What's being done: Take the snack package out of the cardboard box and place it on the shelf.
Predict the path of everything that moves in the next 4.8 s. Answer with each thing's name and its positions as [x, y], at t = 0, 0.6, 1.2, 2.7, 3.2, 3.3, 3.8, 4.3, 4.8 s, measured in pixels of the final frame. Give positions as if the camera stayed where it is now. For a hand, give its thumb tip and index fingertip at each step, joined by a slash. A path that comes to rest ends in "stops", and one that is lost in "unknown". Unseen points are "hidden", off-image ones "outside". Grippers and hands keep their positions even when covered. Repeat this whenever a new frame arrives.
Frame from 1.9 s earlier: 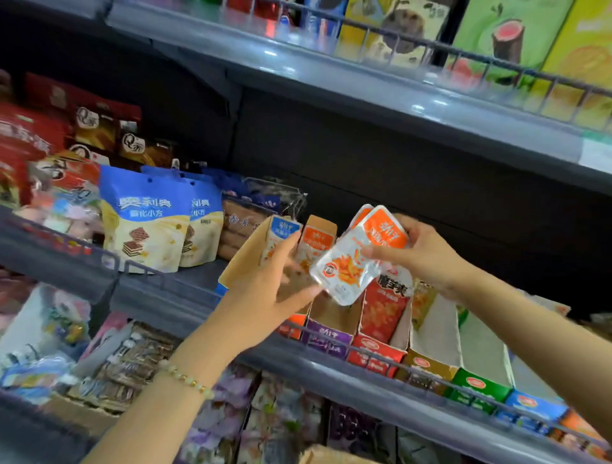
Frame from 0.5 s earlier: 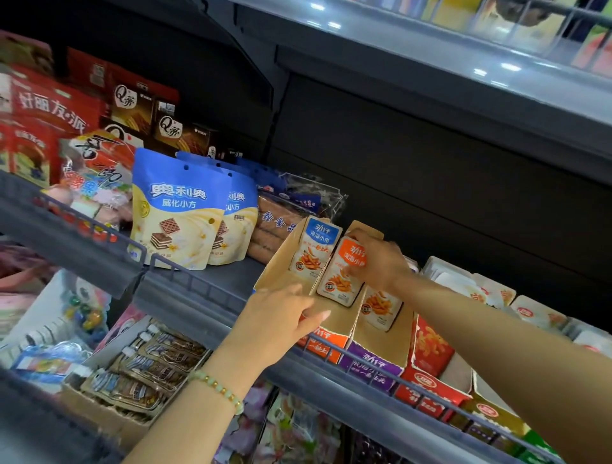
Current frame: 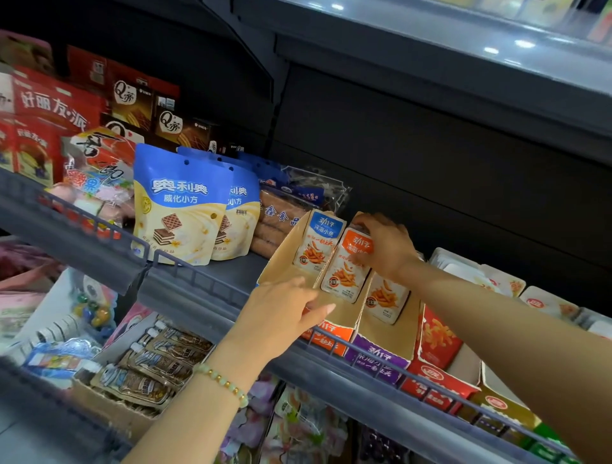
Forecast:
left hand: [336, 301]/[312, 308] outside/[338, 448] outside outside outside outside outside outside outside
right hand: [351, 254]/[354, 219] [414, 381]/[399, 338] outside outside outside outside outside outside outside

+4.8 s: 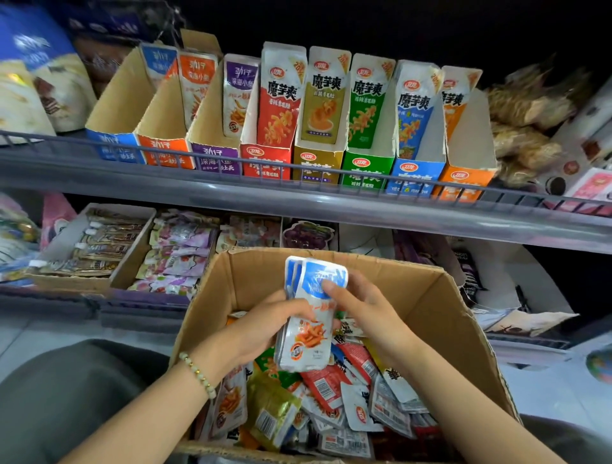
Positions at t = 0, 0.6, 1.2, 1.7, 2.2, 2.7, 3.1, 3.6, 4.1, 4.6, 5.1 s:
blue and white fish snack packets: [310, 314] [307, 290] [226, 228] [175, 151] [144, 22] [160, 97] [164, 93] [162, 92] [152, 80] stops
purple and white fish snack packets: [229, 399] [229, 399] [229, 399] [229, 399] [229, 399] [229, 399] [229, 399] [229, 399] [229, 399] [229, 399] [221, 384]
left hand: [314, 317]/[329, 301] [311, 283]/[311, 257] [221, 224]/[219, 202] [155, 141]/[162, 117] [98, 95]/[87, 78] [111, 103]/[100, 76] [109, 102]/[96, 73] [111, 103]/[98, 72] [102, 127]/[104, 101] [200, 307]/[200, 278] [207, 310]/[204, 287]
right hand: [325, 287]/[320, 274] [310, 259]/[310, 243] [217, 200]/[225, 176] [156, 146]/[152, 117] [129, 16]/outside [147, 93]/[151, 52] [156, 88]/[144, 45] [157, 81]/[144, 41] [137, 85]/[132, 52] [246, 315]/[245, 304] [203, 369]/[220, 358]

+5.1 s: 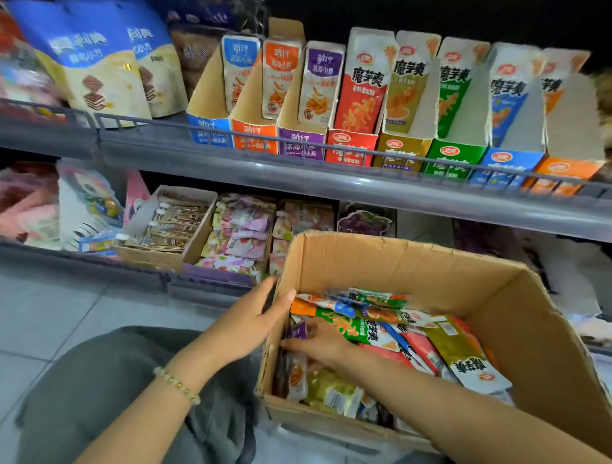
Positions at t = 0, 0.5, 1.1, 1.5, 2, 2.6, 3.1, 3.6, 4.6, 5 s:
purple and white fish snack packets: [297, 359] [360, 341] [440, 299] [388, 288] [330, 264] [399, 311] [384, 253] [407, 288] [370, 189] [332, 49]
orange and white fish snack packet: hidden [324, 334] [307, 336] stops
left hand: [296, 288]/[283, 267] [322, 279]/[309, 231] [423, 289]/[397, 263] [416, 277]/[411, 277] [335, 258]/[349, 241] [407, 326]/[415, 309] [379, 248]/[386, 245] [408, 291]/[410, 255] [347, 192]/[358, 197] [294, 79]/[297, 76]
right hand: [278, 343]/[291, 335] [348, 322]/[344, 300] [433, 279]/[425, 266] [427, 262]/[385, 268] [388, 342]/[378, 318] [400, 290]/[393, 276] [440, 264]/[440, 250] [418, 263]/[412, 249] [386, 182]/[380, 157] [342, 47]/[349, 19]

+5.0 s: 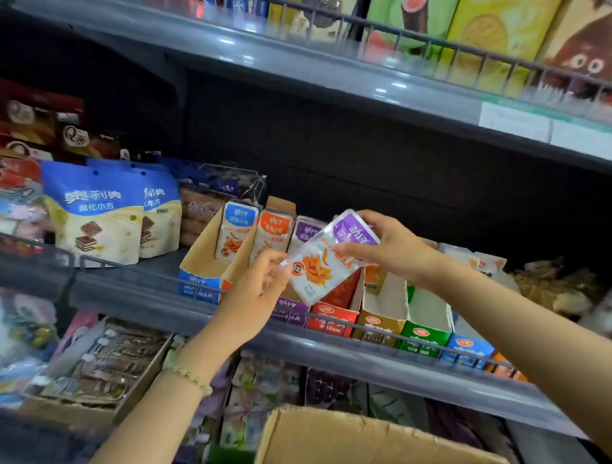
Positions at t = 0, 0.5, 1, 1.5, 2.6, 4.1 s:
purple and white fish snack packets: [330, 257] [301, 247] [302, 253] [302, 251] [307, 254] [307, 254]
green konjac snack packets: hidden hidden hidden hidden outside [303, 463]
left hand: [292, 266]/[294, 260] [285, 277]/[281, 282] [290, 279]/[273, 289] [291, 280]/[283, 282] outside/[292, 438] [307, 458]/[313, 433]
right hand: [335, 249]/[339, 227] [296, 239]/[296, 217] [301, 248]/[298, 218] [304, 240]/[299, 209] outside outside

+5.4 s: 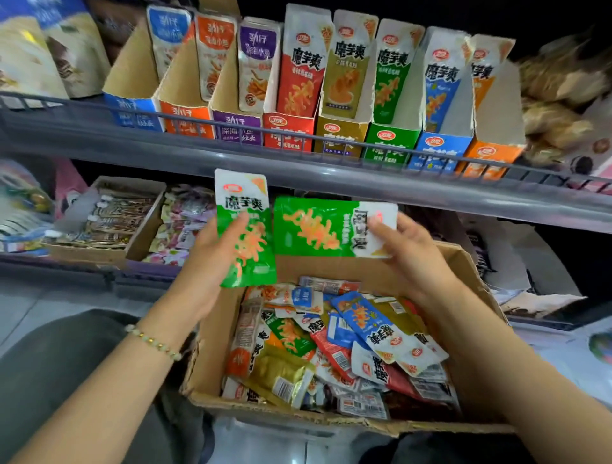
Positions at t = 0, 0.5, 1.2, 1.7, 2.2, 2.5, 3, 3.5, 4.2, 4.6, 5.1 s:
green konjac snack packets: [245, 229] [241, 252] [243, 256] [240, 256] [270, 251] [322, 248] [346, 227] [415, 122] [426, 41] [422, 50] [393, 85]
green konjac snack packet: [289, 334] [289, 334] [284, 330] [287, 325] [366, 262] hidden hidden hidden hidden hidden hidden
gold konjac snack packet: [278, 376] [278, 376] [277, 372] [286, 358] [278, 365] stops
left hand: [253, 204]/[248, 206] [255, 246]/[255, 238] [255, 249]/[255, 241] [250, 245]/[251, 237] [280, 240]/[279, 227] [322, 226]/[325, 224] [358, 225]/[347, 181] [435, 107]/[425, 57] [392, 110]/[376, 123] [389, 119]/[376, 123] [390, 122]/[374, 125]
right hand: [365, 223]/[358, 215] [298, 325]/[296, 324] [273, 379]/[290, 337] [287, 360]/[285, 327] [371, 256]/[362, 257] [334, 243]/[335, 236] [356, 212]/[349, 194] [436, 104]/[443, 63] [447, 14]/outside [438, 25]/outside [390, 78]/[385, 27]

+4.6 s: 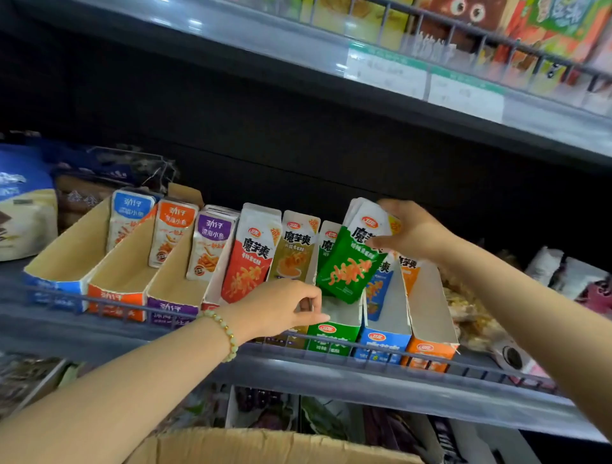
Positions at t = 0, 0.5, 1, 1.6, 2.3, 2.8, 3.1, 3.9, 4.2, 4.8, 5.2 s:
green konjac snack packets: [357, 251] [336, 269] stops
left hand: [330, 315]/[318, 315] [331, 317]/[316, 317] [330, 316]/[318, 316] outside/[285, 410] outside outside outside outside outside outside/[204, 463] outside/[204, 455]
right hand: [367, 240]/[369, 209] [331, 266]/[326, 227] [333, 256]/[327, 215] [350, 458]/[340, 421] outside outside outside outside outside outside outside

